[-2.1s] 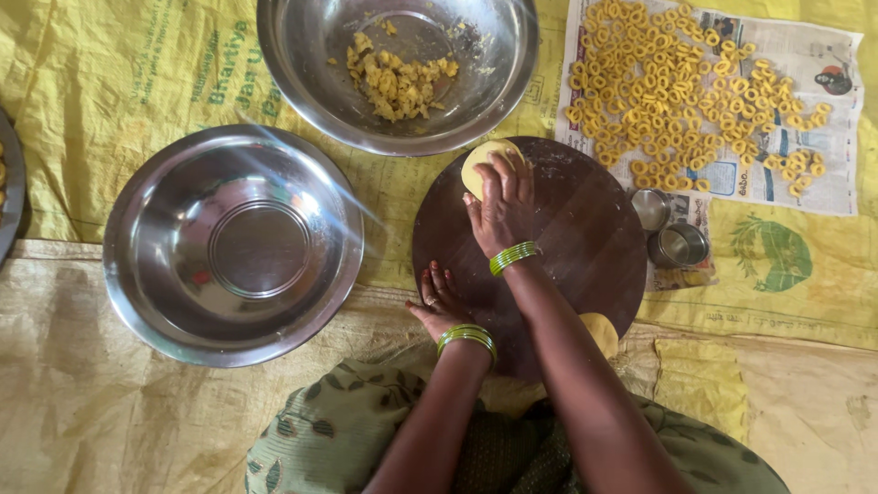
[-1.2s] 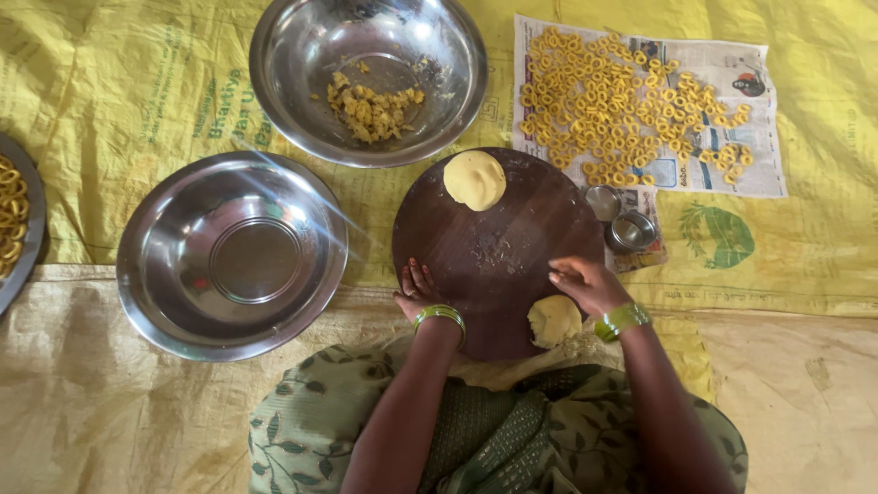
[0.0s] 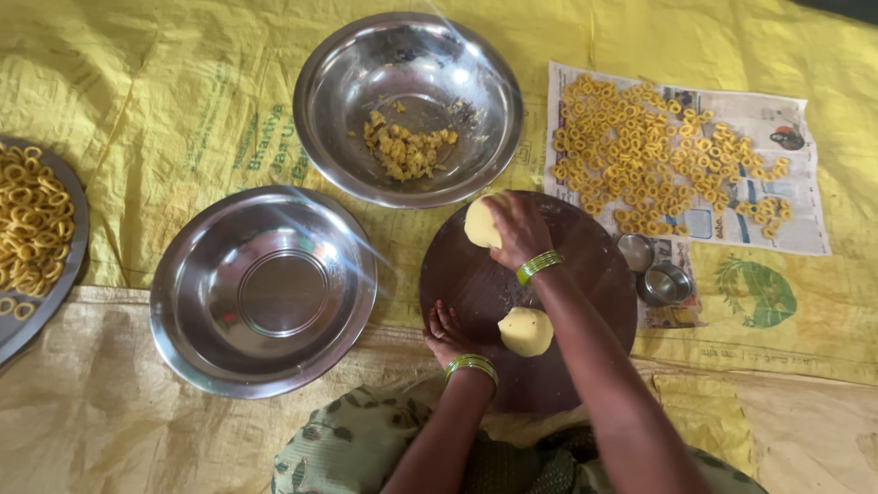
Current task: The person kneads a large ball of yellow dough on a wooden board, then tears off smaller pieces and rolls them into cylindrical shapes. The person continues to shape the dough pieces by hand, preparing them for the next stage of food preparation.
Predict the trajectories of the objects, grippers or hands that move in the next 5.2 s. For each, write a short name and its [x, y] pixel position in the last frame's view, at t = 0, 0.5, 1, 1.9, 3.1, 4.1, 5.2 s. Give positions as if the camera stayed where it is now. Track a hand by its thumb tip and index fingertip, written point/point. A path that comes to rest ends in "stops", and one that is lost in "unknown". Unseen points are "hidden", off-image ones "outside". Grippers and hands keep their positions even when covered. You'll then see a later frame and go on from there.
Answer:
small yellow dough piece: [525, 331] [525, 331] [526, 295] [544, 301] [520, 285] hidden [526, 271]
right hand: [489, 250]/[491, 194] [487, 256]/[502, 216] [496, 279]/[520, 282] [527, 366]/[532, 326] [501, 271]/[525, 273] [496, 361]/[526, 323] [530, 304]/[542, 282]

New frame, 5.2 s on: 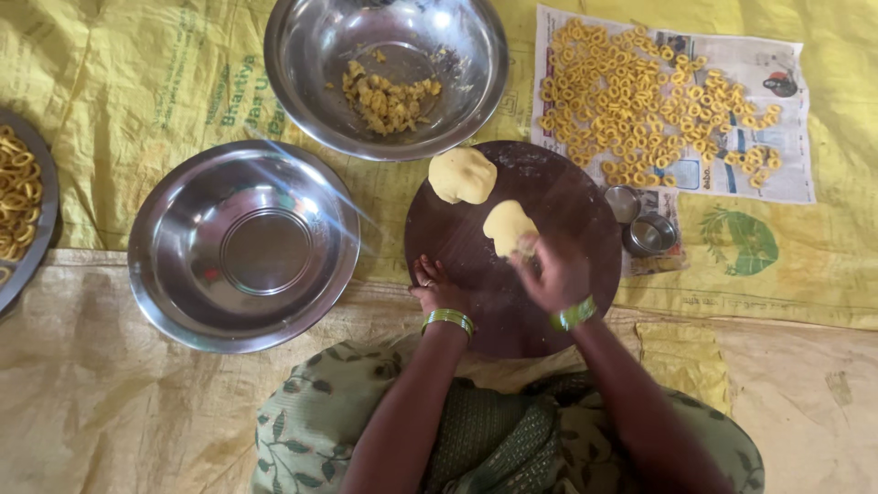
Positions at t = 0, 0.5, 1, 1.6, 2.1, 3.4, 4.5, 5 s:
small yellow dough piece: [509, 226] [503, 205] [499, 248] [556, 304] [514, 274] [551, 306] [511, 258] [522, 270]
left hand: [467, 296]/[434, 260] [454, 295]/[434, 264] [475, 303]/[438, 264] [473, 314]/[442, 265] [459, 298]/[439, 258] [474, 297]/[446, 262] stops
right hand: [511, 257]/[523, 235] [481, 206]/[504, 196] [476, 271]/[503, 244] [575, 301]/[583, 300] [493, 274]/[509, 271] [543, 327]/[572, 325] [489, 267]/[502, 241] [498, 286]/[518, 264]

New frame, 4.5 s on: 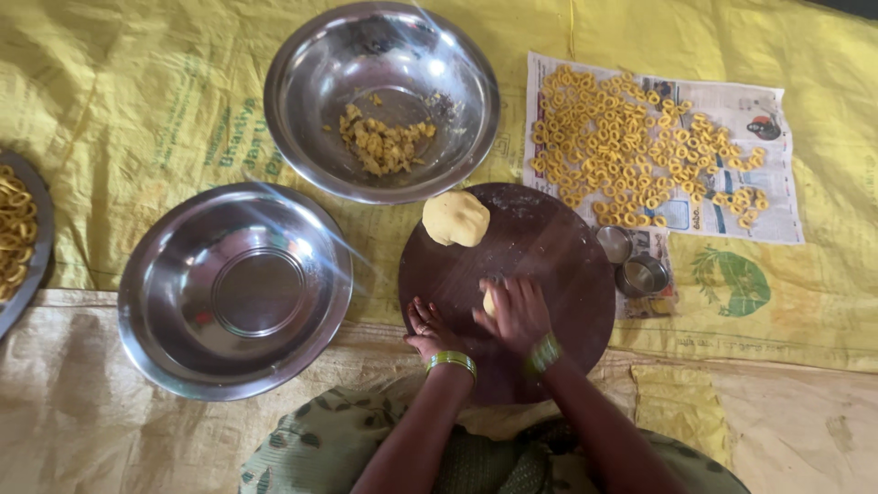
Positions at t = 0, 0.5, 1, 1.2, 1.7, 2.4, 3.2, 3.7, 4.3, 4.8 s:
small yellow dough piece: [498, 301] [510, 315] [511, 282] [499, 303] [517, 342] [547, 297] [496, 323] [503, 308] [515, 314] [504, 325]
right hand: [476, 310]/[489, 283] [485, 331]/[505, 308] [499, 250]/[516, 260] [489, 302]/[503, 298] [506, 356]/[527, 350] [515, 313]/[553, 291] [495, 329]/[496, 310] [494, 314]/[502, 296] [510, 316]/[518, 291] [508, 330]/[506, 303]

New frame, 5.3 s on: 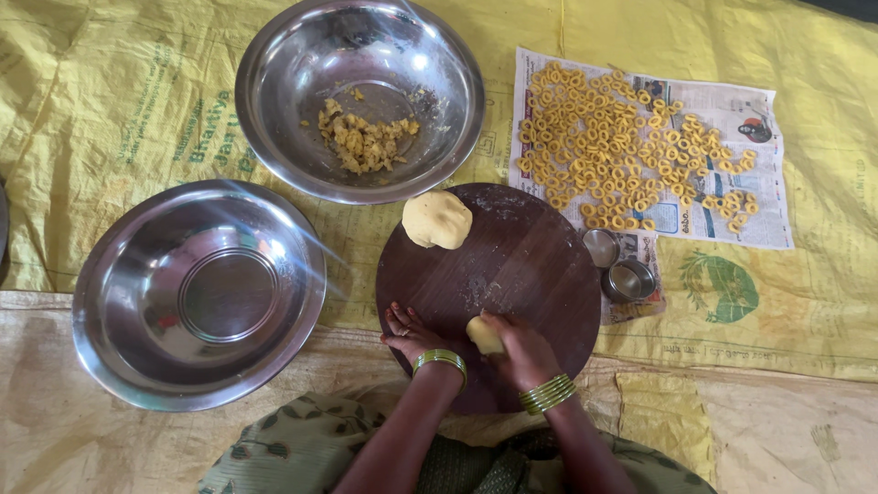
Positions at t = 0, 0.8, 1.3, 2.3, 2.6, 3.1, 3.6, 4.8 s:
small yellow dough piece: [486, 333] [488, 304] [491, 304] [494, 305] [494, 308] [473, 323] [476, 322] [495, 305]
right hand: [486, 359]/[485, 313] [476, 331]/[505, 270] [494, 327]/[520, 278] [489, 356]/[489, 327] [520, 315]/[533, 305] [468, 339]/[490, 302] [473, 335]/[486, 297] [494, 308]/[509, 288]

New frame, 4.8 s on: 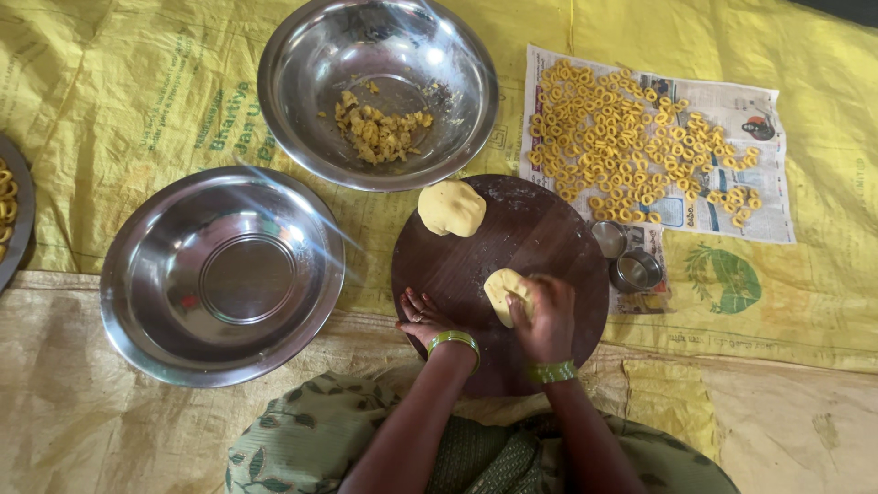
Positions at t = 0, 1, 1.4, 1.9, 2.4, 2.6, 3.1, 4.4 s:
right hand: [508, 298]/[523, 279] [510, 298]/[526, 272] [496, 309]/[522, 273] [516, 317]/[521, 285] [506, 310]/[523, 271] [517, 313]/[527, 269] [486, 312]/[499, 275] [497, 293]/[514, 261]

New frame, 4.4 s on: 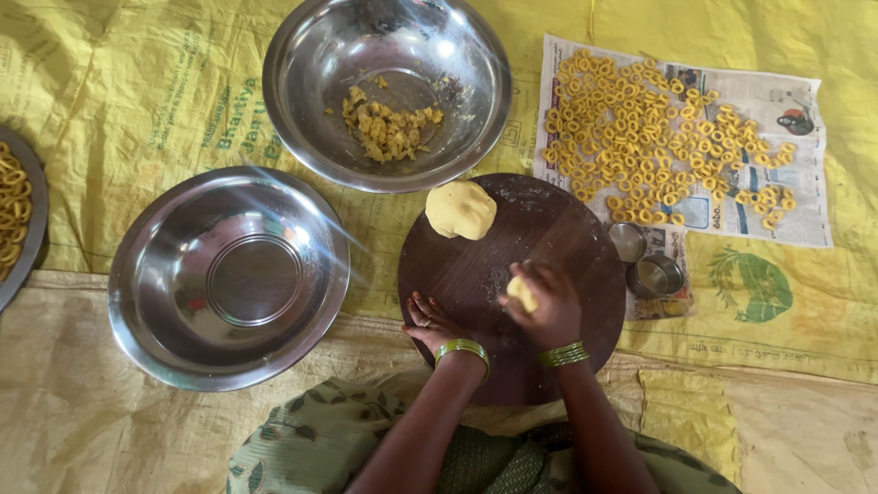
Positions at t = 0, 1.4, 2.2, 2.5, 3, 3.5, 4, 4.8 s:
small yellow dough piece: [523, 294] [511, 303] [528, 289] [518, 293] [506, 314] [518, 302] [519, 299] [520, 291]
left hand: [479, 332]/[432, 298] [458, 331]/[424, 297] [471, 337]/[425, 297] [465, 333]/[426, 297] [465, 336]/[425, 297] [467, 328]/[423, 294] [460, 325]/[426, 295] [471, 332]/[427, 295]
right hand: [496, 299]/[514, 266] [476, 312]/[502, 286] [502, 297]/[535, 271] [509, 311]/[523, 279] [497, 301]/[527, 266] [489, 321]/[515, 281] [465, 324]/[476, 308] [504, 307]/[516, 271]

